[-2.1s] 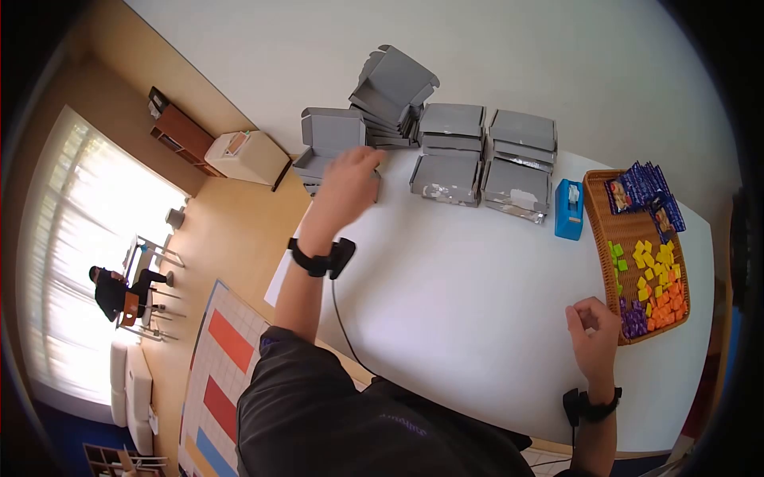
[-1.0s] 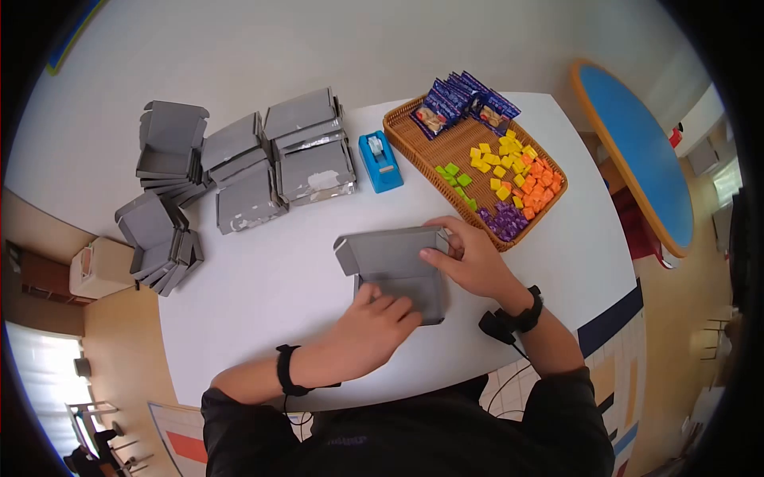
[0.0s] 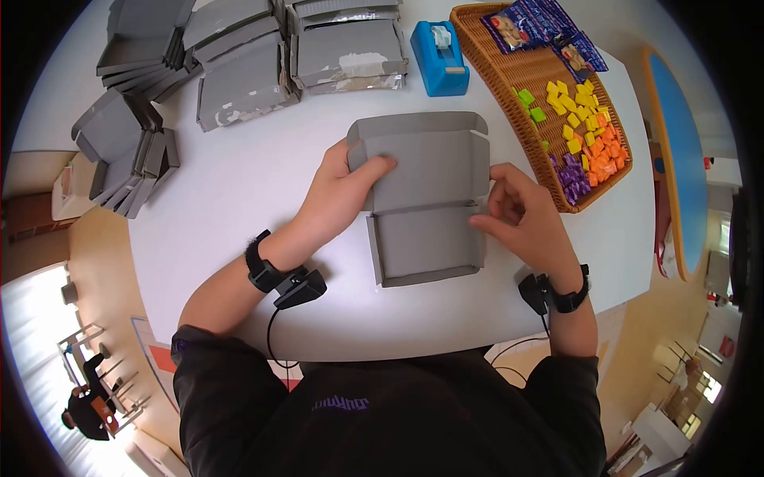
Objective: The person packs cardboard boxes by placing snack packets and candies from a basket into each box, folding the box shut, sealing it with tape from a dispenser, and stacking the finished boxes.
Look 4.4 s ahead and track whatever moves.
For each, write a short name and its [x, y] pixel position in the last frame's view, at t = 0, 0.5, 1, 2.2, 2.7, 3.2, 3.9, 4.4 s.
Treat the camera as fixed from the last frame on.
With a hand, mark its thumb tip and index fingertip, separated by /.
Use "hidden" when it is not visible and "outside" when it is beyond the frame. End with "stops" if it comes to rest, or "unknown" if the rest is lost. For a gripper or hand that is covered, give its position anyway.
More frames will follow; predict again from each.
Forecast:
gray cardboard box: [424, 200] [434, 198] [434, 197] [438, 200] [446, 204] stops
blue snack packet: hidden hidden [527, 16] [423, 228] stops
green candy: hidden hidden hidden hidden hidden [565, 152] [471, 204] [470, 209]
left hand: [388, 158]/[397, 149] [394, 167]/[405, 149] [395, 161]/[409, 153] [413, 184]/[424, 167] [413, 190]/[421, 174] [416, 185]/[418, 178] [416, 188]/[419, 174] [409, 196]/[413, 180]
right hand: [473, 223]/[485, 182] [552, 109]/[557, 96] [532, 30]/[544, 17] [446, 244]/[447, 220] [547, 141]/[546, 131] [564, 147]/[562, 139] [472, 227]/[474, 215] [560, 167]/[562, 154]

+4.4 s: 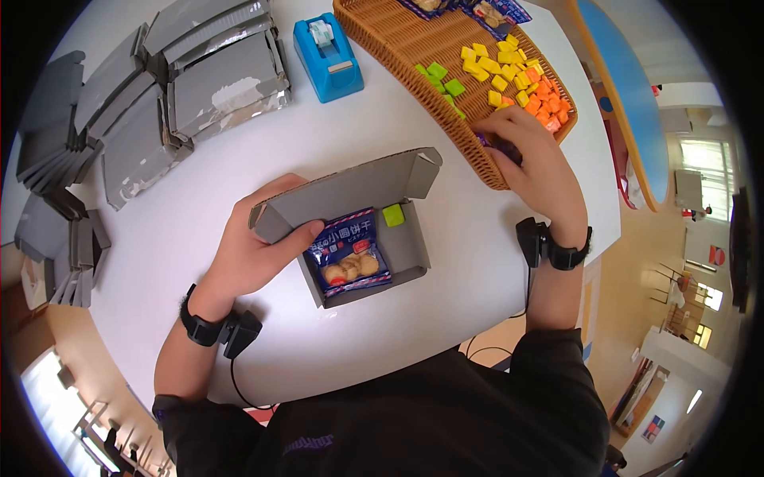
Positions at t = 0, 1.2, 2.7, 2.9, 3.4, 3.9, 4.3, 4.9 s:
gray cardboard box: [358, 227] [346, 230] [359, 232] [359, 232] [353, 237] [351, 241] [359, 234] [356, 241]
purple candy: [485, 141] [396, 236] stops
orange candy: hidden hidden [536, 118] [542, 117] [400, 276] [399, 258] stops
left hand: [317, 228]/[317, 207] [318, 229]/[324, 192] [316, 235]/[317, 210] [316, 233]/[319, 209] [317, 234]/[321, 209] [318, 238]/[323, 213] stops
right hand: [490, 143]/[489, 128] [405, 244]/[399, 231] [535, 125]/[536, 107] [541, 120]/[541, 106] [415, 278]/[407, 267] [408, 268]/[403, 253] [490, 138]/[498, 124] [502, 179]/[498, 162]

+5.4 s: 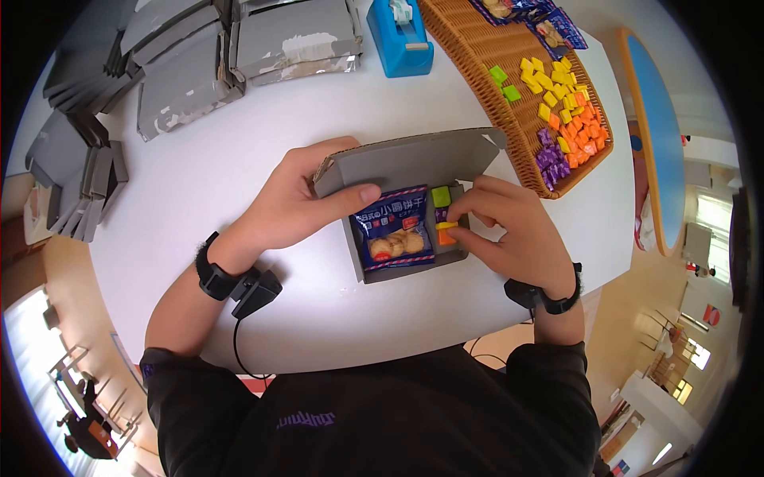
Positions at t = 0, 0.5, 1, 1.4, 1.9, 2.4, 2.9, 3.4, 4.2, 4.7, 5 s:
gray cardboard box: [408, 203] [411, 207] [412, 227] [416, 239] [401, 246] [400, 233] [394, 173] stops
left hand: [379, 194]/[382, 176] [341, 231]/[376, 157] [345, 258]/[371, 193] [345, 276]/[384, 222] [338, 260]/[377, 239] [336, 268]/[371, 223] [335, 220]/[364, 159] [337, 215]/[369, 160] [331, 210]/[362, 162] [339, 219]/[364, 168] [340, 221]/[364, 169]
right hand: [460, 235]/[458, 218] [477, 208]/[495, 199] [483, 199]/[488, 163] [495, 236]/[480, 214] [479, 258]/[465, 240] [467, 258]/[453, 227] [465, 198]/[463, 162] [463, 198]/[462, 153] [462, 196]/[460, 161] stops

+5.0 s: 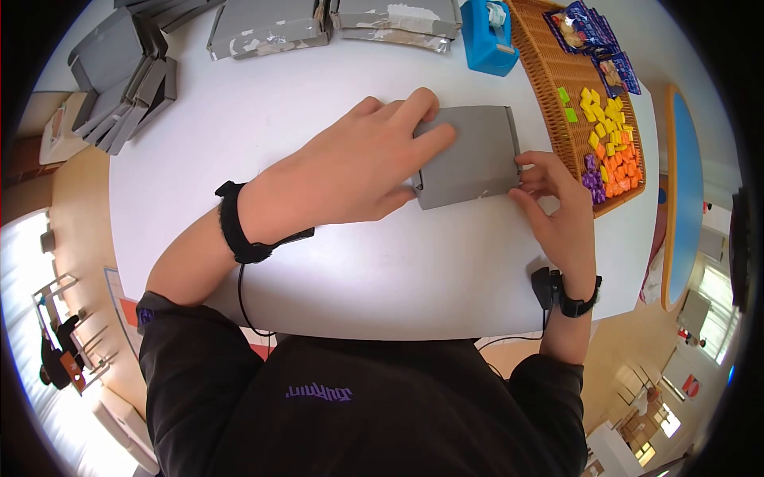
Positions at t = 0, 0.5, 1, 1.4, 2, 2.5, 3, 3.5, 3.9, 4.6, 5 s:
gray cardboard box: [466, 156] [465, 154] [468, 152] [483, 170] [485, 163] [489, 173] [487, 173] [488, 174] [489, 179] stops
left hand: [402, 186]/[445, 140] [401, 180]/[442, 139] [415, 188]/[451, 138] [414, 193]/[458, 142] [433, 177]/[491, 143] [449, 181]/[496, 178] [467, 182]/[498, 150] [466, 186]/[497, 160] [460, 182]/[490, 147] [463, 183]/[474, 164] [461, 182]/[476, 166]
right hand: [517, 193]/[522, 161] [515, 196]/[520, 161] [513, 196]/[525, 130] [518, 214]/[529, 141] [531, 180]/[527, 159] [522, 196]/[527, 178] [536, 183]/[528, 165] [535, 185]/[527, 166] [552, 94]/[538, 89] [503, 36]/[503, 49] [507, 37]/[503, 48]

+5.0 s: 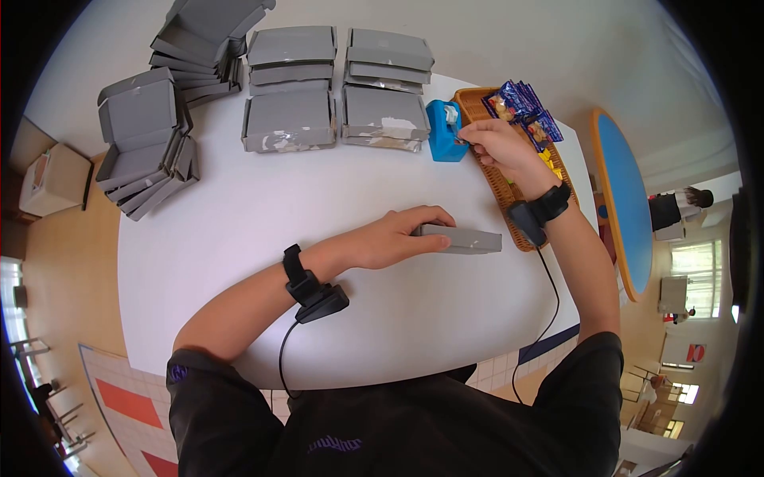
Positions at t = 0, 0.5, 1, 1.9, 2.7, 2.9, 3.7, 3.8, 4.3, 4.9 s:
piece of clear tape: hidden hidden [462, 128] [461, 142] [465, 152] [465, 155] [463, 159] [463, 159] [487, 183] [477, 266]
left hand: [446, 242]/[450, 231] [448, 243]/[448, 232] [447, 243]/[450, 231] [446, 247]/[450, 233] [443, 243]/[451, 232] [442, 242]/[452, 230] [444, 244]/[451, 230] [444, 244]/[450, 231] [444, 250]/[453, 234] [448, 263]/[455, 238]
right hand: [459, 132]/[457, 141] [458, 129]/[455, 139] [467, 120]/[463, 128] [468, 140]/[474, 134] [471, 155]/[483, 158] [468, 159]/[480, 162] [462, 165]/[478, 169] [462, 166]/[478, 170] [486, 180]/[503, 187] [476, 270]/[506, 271]

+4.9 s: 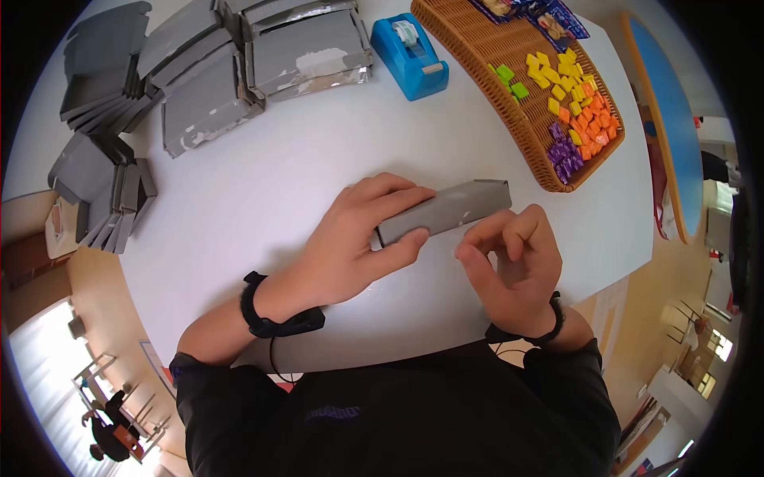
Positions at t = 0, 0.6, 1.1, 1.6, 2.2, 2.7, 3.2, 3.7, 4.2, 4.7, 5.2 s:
gray cardboard box: [442, 211] [447, 216] [447, 218] [451, 210] [450, 211] [452, 210] [452, 210] [452, 209] [449, 203] [444, 216] [436, 260]
piece of clear tape: [458, 243] [457, 237] [460, 241] [467, 234] [471, 228] [470, 226] [469, 225] [469, 223] [464, 213] hidden hidden
left hand: [417, 239]/[430, 197] [414, 252]/[427, 199] [417, 257]/[431, 201] [404, 249]/[449, 231] [405, 251]/[452, 224] [400, 253]/[450, 228] [399, 253]/[449, 227] [403, 253]/[458, 223] [404, 248]/[456, 217] [419, 257]/[452, 236] [397, 293]/[468, 241]
right hand: [458, 248]/[506, 250] [458, 244]/[506, 250] [458, 247]/[506, 258] [461, 244]/[507, 253] [467, 238]/[511, 253] [467, 239]/[510, 255] [469, 236]/[510, 252] [468, 234]/[509, 252] [473, 217]/[510, 243] [475, 225]/[476, 212] [480, 266]/[457, 217]

